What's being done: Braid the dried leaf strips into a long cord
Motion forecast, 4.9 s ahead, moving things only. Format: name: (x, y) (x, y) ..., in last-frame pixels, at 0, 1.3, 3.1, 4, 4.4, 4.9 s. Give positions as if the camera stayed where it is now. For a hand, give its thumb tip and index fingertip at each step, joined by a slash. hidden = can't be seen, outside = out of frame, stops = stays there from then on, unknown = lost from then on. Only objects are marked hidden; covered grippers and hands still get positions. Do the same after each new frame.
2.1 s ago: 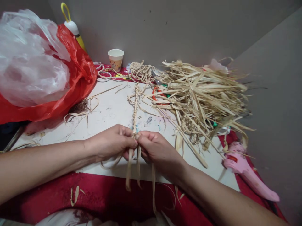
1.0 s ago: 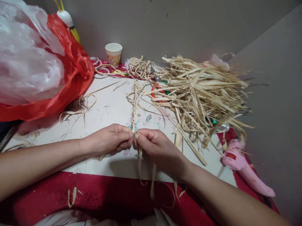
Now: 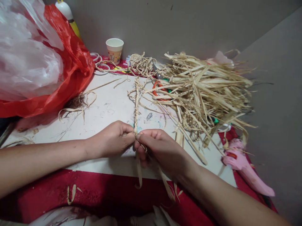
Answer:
left hand: (134, 138)/(133, 149) (139, 134)/(134, 143) (121, 182)/(125, 185) (127, 135)/(127, 146) (136, 138)/(129, 146) (133, 137)/(129, 148)
right hand: (136, 138)/(138, 149) (150, 126)/(146, 133) (132, 137)/(137, 146) (132, 137)/(135, 148) (133, 138)/(136, 150) (136, 139)/(144, 151)

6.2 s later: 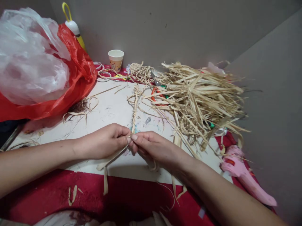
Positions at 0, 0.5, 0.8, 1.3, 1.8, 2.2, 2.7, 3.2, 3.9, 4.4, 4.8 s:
left hand: (135, 141)/(135, 152) (126, 144)/(120, 151) (121, 153)/(123, 155) (123, 179)/(123, 178) (137, 147)/(137, 148) (129, 141)/(131, 151) (135, 139)/(128, 149) (132, 142)/(127, 151) (134, 139)/(131, 147) (135, 142)/(132, 152) (132, 141)/(129, 153)
right hand: (131, 136)/(136, 150) (133, 144)/(135, 155) (132, 142)/(143, 154) (129, 139)/(129, 151) (131, 137)/(139, 148) (130, 141)/(131, 151) (132, 143)/(135, 152) (136, 147)/(141, 160) (140, 160)/(144, 168) (131, 144)/(133, 152) (131, 137)/(144, 155)

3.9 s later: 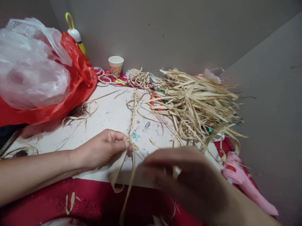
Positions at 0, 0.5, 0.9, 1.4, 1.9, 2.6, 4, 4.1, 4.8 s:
left hand: (134, 145)/(131, 153) (135, 148)/(132, 159) (131, 147)/(129, 159) (127, 150)/(122, 159) (123, 155)/(122, 160) unknown
right hand: (140, 167)/(144, 174) (131, 149)/(133, 158) (131, 142)/(144, 161) (132, 148)/(136, 161) (130, 145)/(144, 160) (130, 148)/(134, 159) (133, 151)/(137, 162) (134, 150)/(140, 161) (131, 157)/(137, 171)

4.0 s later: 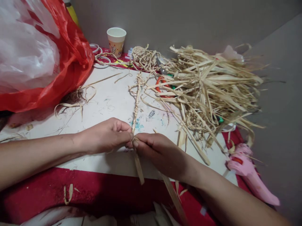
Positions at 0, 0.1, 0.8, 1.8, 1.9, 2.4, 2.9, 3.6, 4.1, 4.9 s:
dried leaf strip: hidden hidden hidden hidden hidden hidden (268, 61) outside (255, 114) (274, 167)
left hand: (135, 138)/(131, 149) (134, 137)/(129, 148) (135, 140)/(131, 153) (139, 137)/(131, 147) (139, 137)/(130, 147) (141, 137)/(131, 148) (142, 137)/(131, 146) (141, 138)/(131, 146) (141, 136)/(132, 146) (140, 136)/(132, 146)
right hand: (135, 142)/(140, 154) (136, 141)/(143, 153) (132, 148)/(138, 163) unknown

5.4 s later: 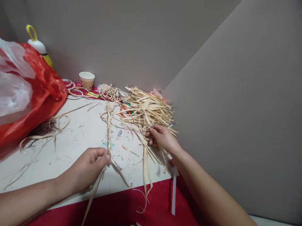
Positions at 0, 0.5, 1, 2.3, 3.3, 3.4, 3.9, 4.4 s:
dried leaf strip: (161, 151) (162, 146) (149, 173) (126, 186) (137, 201) (141, 207) (130, 198) (131, 197)
left hand: (112, 155)/(108, 166) (112, 155)/(108, 167) (113, 159)/(108, 167) (114, 158)/(112, 166) (114, 159)/(112, 168) stops
right hand: (149, 128)/(148, 131) (156, 130)/(154, 124) (131, 150)/(128, 149) (115, 162)/(111, 165) (114, 164)/(117, 171) (114, 163)/(117, 171) (113, 159)/(116, 175) (113, 160)/(111, 169)

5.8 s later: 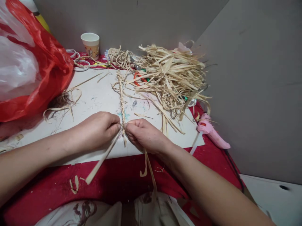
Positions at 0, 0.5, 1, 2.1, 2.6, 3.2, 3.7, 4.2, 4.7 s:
left hand: (122, 128)/(116, 137) (118, 144)/(120, 143) (116, 161)/(112, 170) (127, 125)/(121, 134) (124, 129)/(121, 137) (129, 128)/(121, 140) (130, 126)/(128, 136) (133, 128)/(128, 136) (125, 131)/(124, 140)
right hand: (126, 128)/(134, 137) (123, 127)/(129, 138) (125, 128)/(130, 135) (126, 129)/(128, 138) (129, 129)/(135, 137) (128, 138)/(128, 142) (120, 155)/(128, 159) (125, 124)/(128, 136) (124, 128)/(136, 138)

